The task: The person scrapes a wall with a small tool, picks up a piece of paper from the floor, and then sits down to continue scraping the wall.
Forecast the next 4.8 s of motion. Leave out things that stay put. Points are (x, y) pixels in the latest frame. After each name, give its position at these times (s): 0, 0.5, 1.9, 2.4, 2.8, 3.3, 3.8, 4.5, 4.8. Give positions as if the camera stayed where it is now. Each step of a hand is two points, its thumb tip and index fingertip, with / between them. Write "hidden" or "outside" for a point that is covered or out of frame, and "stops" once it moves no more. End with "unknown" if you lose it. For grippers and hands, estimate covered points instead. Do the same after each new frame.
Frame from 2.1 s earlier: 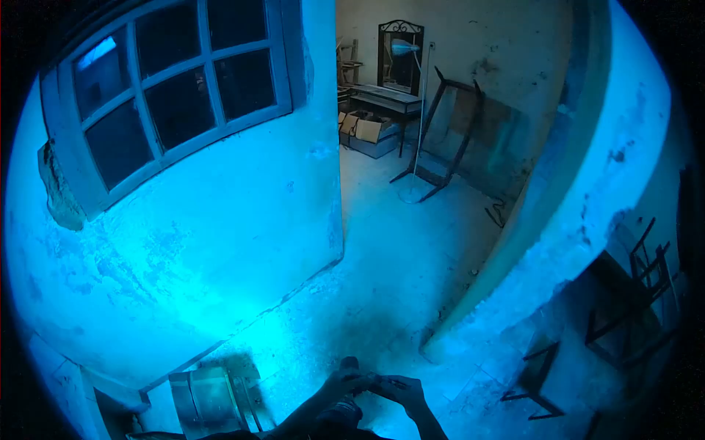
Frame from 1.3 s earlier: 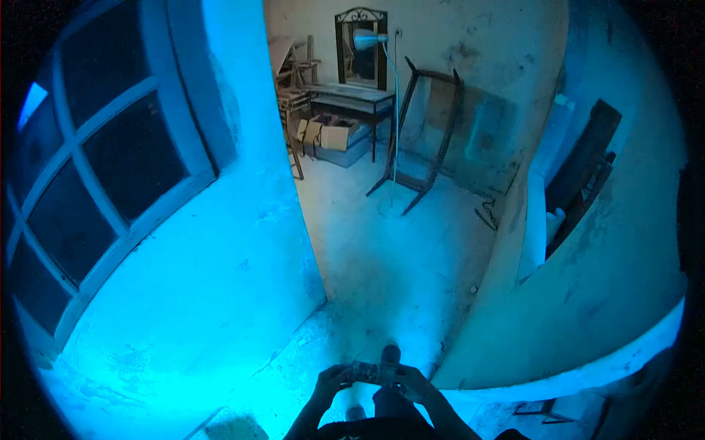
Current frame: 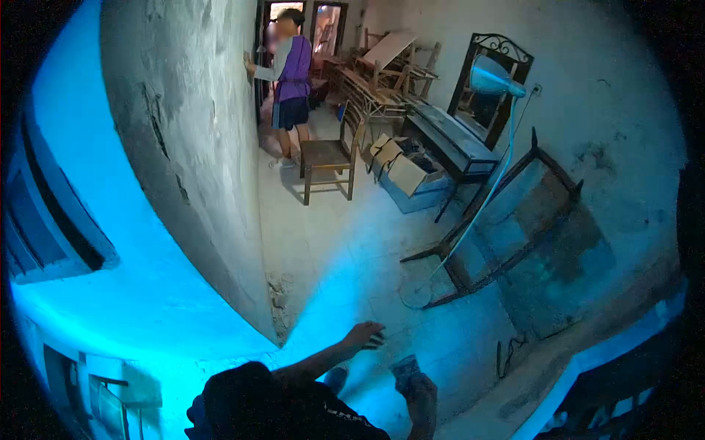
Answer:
flat metal scraper blade: (407, 371) (429, 306) (285, 133) (183, 118) (181, 125) (206, 73) (188, 106) (205, 87) (221, 154)
left hand: (379, 325)/(383, 328) (370, 298)/(373, 300) (242, 202)/(235, 194) (165, 213)/(134, 234) (166, 217)/(140, 240) (165, 219)/(141, 239) (166, 216)/(142, 234) (177, 272)/(154, 289) (185, 311)/(169, 311)
right hand: (412, 378)/(411, 380) (432, 305)/(429, 308) (286, 135)/(284, 134) (199, 90)/(194, 86) (193, 107)/(188, 104) (211, 75)/(206, 72) (197, 102)/(190, 98) (207, 91)/(204, 87) (223, 150)/(223, 150)

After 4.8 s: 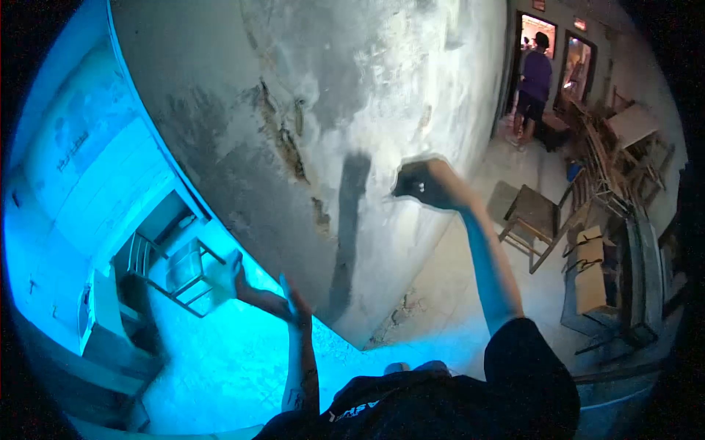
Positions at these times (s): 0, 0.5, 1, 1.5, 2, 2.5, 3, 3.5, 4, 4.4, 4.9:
flat metal scraper blade: (394, 195) (471, 439) outside outside (476, 421) (415, 184) (386, 91) (342, 151) (390, 80) (364, 106) (373, 107)
left hand: (278, 298)/(268, 284) (443, 345)/(438, 332) (535, 430)/(545, 424) outside/(523, 438) (470, 406)/(477, 399) (326, 346)/(323, 340) (265, 342)/(259, 339) (270, 320)/(263, 317) (253, 324)/(247, 321) (253, 321)/(246, 316) (252, 320)/(244, 315)
right hand: (399, 192)/(401, 190) (472, 427)/(480, 425) outside outside (475, 419)/(480, 417) (431, 184)/(430, 178) (397, 98)/(391, 90) (372, 122)/(363, 116) (395, 95)/(389, 85) (387, 110)/(381, 99) (382, 120)/(374, 110)

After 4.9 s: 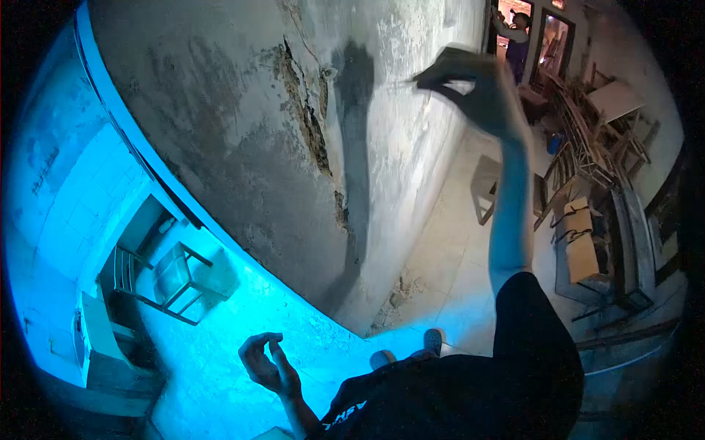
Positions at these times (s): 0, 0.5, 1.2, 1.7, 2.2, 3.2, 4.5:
flat metal scraper blade: (408, 81) (370, 113) (375, 124) (425, 93) (378, 151) stops
left hand: (272, 341)/(261, 337) (271, 341)/(261, 338) (274, 345)/(263, 342) (279, 347)/(269, 343) (279, 352)/(269, 350) (283, 351)/(274, 350) (288, 345)/(278, 343)
right hand: (417, 97)/(410, 85) (405, 101)/(398, 92) (391, 115)/(383, 105) (432, 109)/(426, 97) (395, 142)/(386, 137) (399, 151)/(392, 146) (396, 146)/(394, 142)

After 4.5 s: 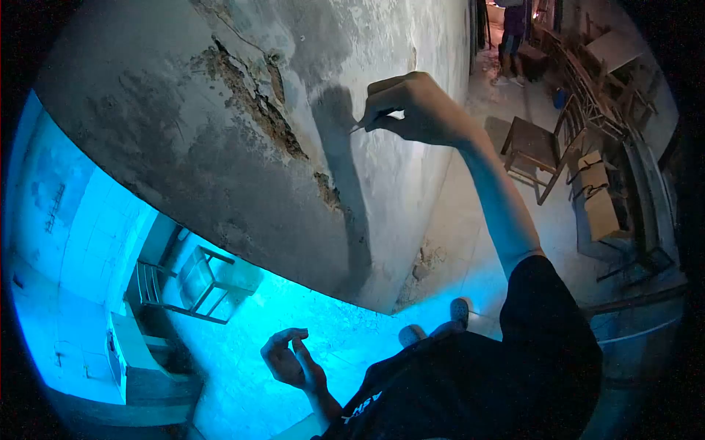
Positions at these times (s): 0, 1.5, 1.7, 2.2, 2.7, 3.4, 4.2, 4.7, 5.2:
flat metal scraper blade: (359, 126) (511, 342) (501, 254) (409, 80) (425, 74) (431, 76) (442, 64) (424, 97) (438, 81)
left hand: (294, 336)/(284, 335) (401, 264)/(401, 259) (431, 249)/(430, 241) (427, 220)/(426, 213) (424, 225)/(423, 222) (425, 226)/(422, 222) (426, 230)/(423, 230) (428, 227)/(426, 226) (424, 233)/(422, 233)
right hand: (373, 117)/(369, 114) (509, 339)/(515, 334) (497, 256)/(501, 255) (425, 79)/(418, 71) (432, 74)/(427, 68) (436, 80)/(432, 73) (439, 77)/(437, 69) (430, 100)/(428, 93) (437, 90)/(436, 85)

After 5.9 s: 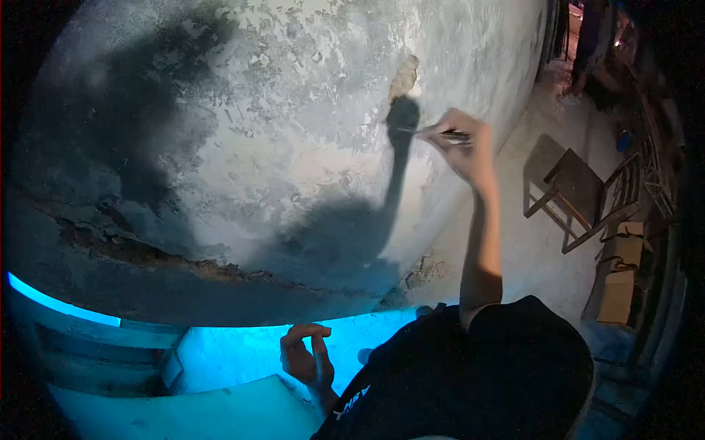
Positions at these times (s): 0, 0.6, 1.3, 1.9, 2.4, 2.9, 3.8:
flat metal scraper blade: (420, 132) (438, 127) (416, 144) (431, 133) (388, 168) (395, 160) (427, 134)
left hand: (317, 332)/(312, 331) (311, 329)/(307, 328) (310, 331)/(305, 330) (316, 335)/(312, 334) (311, 338)/(303, 336) (311, 339)/(308, 338) (304, 344)/(297, 342)
right hand: (424, 143)/(424, 137) (431, 140)/(433, 135) (426, 153)/(424, 145) (424, 147)/(424, 139) (402, 167)/(397, 162) (411, 159)/(409, 155) (427, 136)/(429, 138)

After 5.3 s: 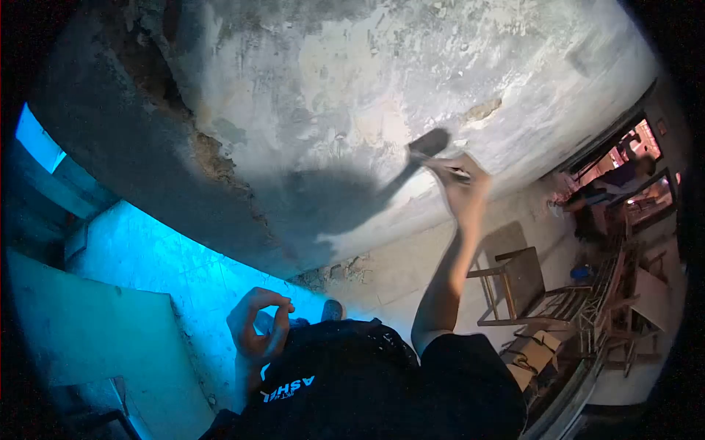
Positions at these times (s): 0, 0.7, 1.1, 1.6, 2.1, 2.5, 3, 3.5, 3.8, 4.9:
flat metal scraper blade: (424, 159) (476, 156) (497, 156) (432, 160) (398, 353) (376, 387) (327, 428) (387, 415) (415, 374) (485, 151)
left hand: (280, 305)/(279, 300) (285, 317)/(286, 312) (286, 324)/(287, 319) (296, 324)/(298, 323) (300, 316)/(302, 303) (303, 315)/(310, 300) (333, 418)/(340, 418) (384, 356)/(387, 345) (366, 354)/(366, 343) (320, 286)/(326, 275)
right hand: (438, 161)/(440, 156) (477, 159)/(483, 160) (493, 160)/(497, 162) (436, 164)/(438, 161) (395, 349)/(399, 350) (374, 387)/(381, 387) (330, 422)/(338, 426) (384, 411)/(390, 411) (416, 371)/(416, 366) (486, 161)/(490, 148)

